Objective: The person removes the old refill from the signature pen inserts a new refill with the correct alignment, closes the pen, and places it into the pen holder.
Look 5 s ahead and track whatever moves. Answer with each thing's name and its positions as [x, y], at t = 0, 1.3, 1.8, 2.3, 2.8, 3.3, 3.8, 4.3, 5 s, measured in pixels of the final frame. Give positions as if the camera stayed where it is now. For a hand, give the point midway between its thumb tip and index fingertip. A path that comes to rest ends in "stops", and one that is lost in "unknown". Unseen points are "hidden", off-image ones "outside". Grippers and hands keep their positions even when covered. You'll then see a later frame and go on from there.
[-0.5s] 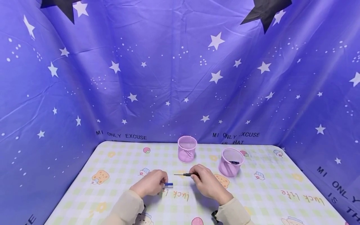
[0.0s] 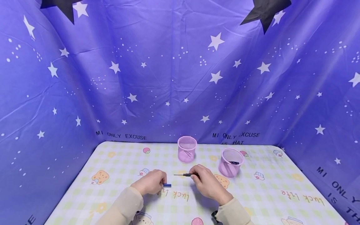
left hand: [166, 186] [169, 185] [173, 179] [175, 178] [177, 178] stops
right hand: [195, 176] [195, 177] [195, 177] [194, 178] [194, 178] [194, 178] [193, 179] [192, 179] [189, 181]

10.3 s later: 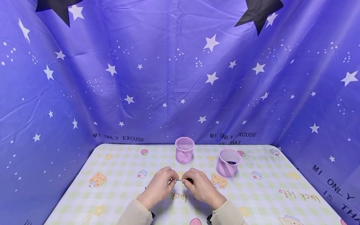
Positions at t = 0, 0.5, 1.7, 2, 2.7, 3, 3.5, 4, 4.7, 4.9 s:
thin pen refill: [178, 180] [179, 181] [177, 181] [177, 180] [174, 180] [173, 179] [170, 179] [168, 177] [165, 175] [164, 175]
left hand: [181, 182] [181, 182] [177, 182] [176, 182] [174, 182] [172, 182] [170, 181] [167, 179] [164, 177] [164, 177]

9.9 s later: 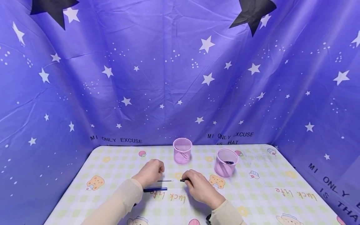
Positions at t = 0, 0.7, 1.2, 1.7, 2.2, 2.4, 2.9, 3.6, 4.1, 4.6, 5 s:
left hand: [165, 174] [171, 165] [179, 158] [186, 153] [190, 154] [189, 156] [188, 157] [188, 157] [187, 157] [187, 156] [186, 154]

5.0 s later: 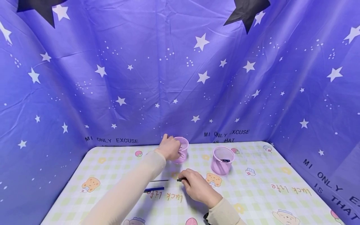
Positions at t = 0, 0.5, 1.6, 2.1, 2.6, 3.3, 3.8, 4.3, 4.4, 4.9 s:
thin pen refill: hidden [179, 143] [177, 142] [176, 145] [175, 148] [172, 151] [170, 155] [167, 158] stops
left hand: [182, 154] [180, 149] [179, 149] [178, 152] [175, 153] [170, 162] [170, 163] [170, 167] stops

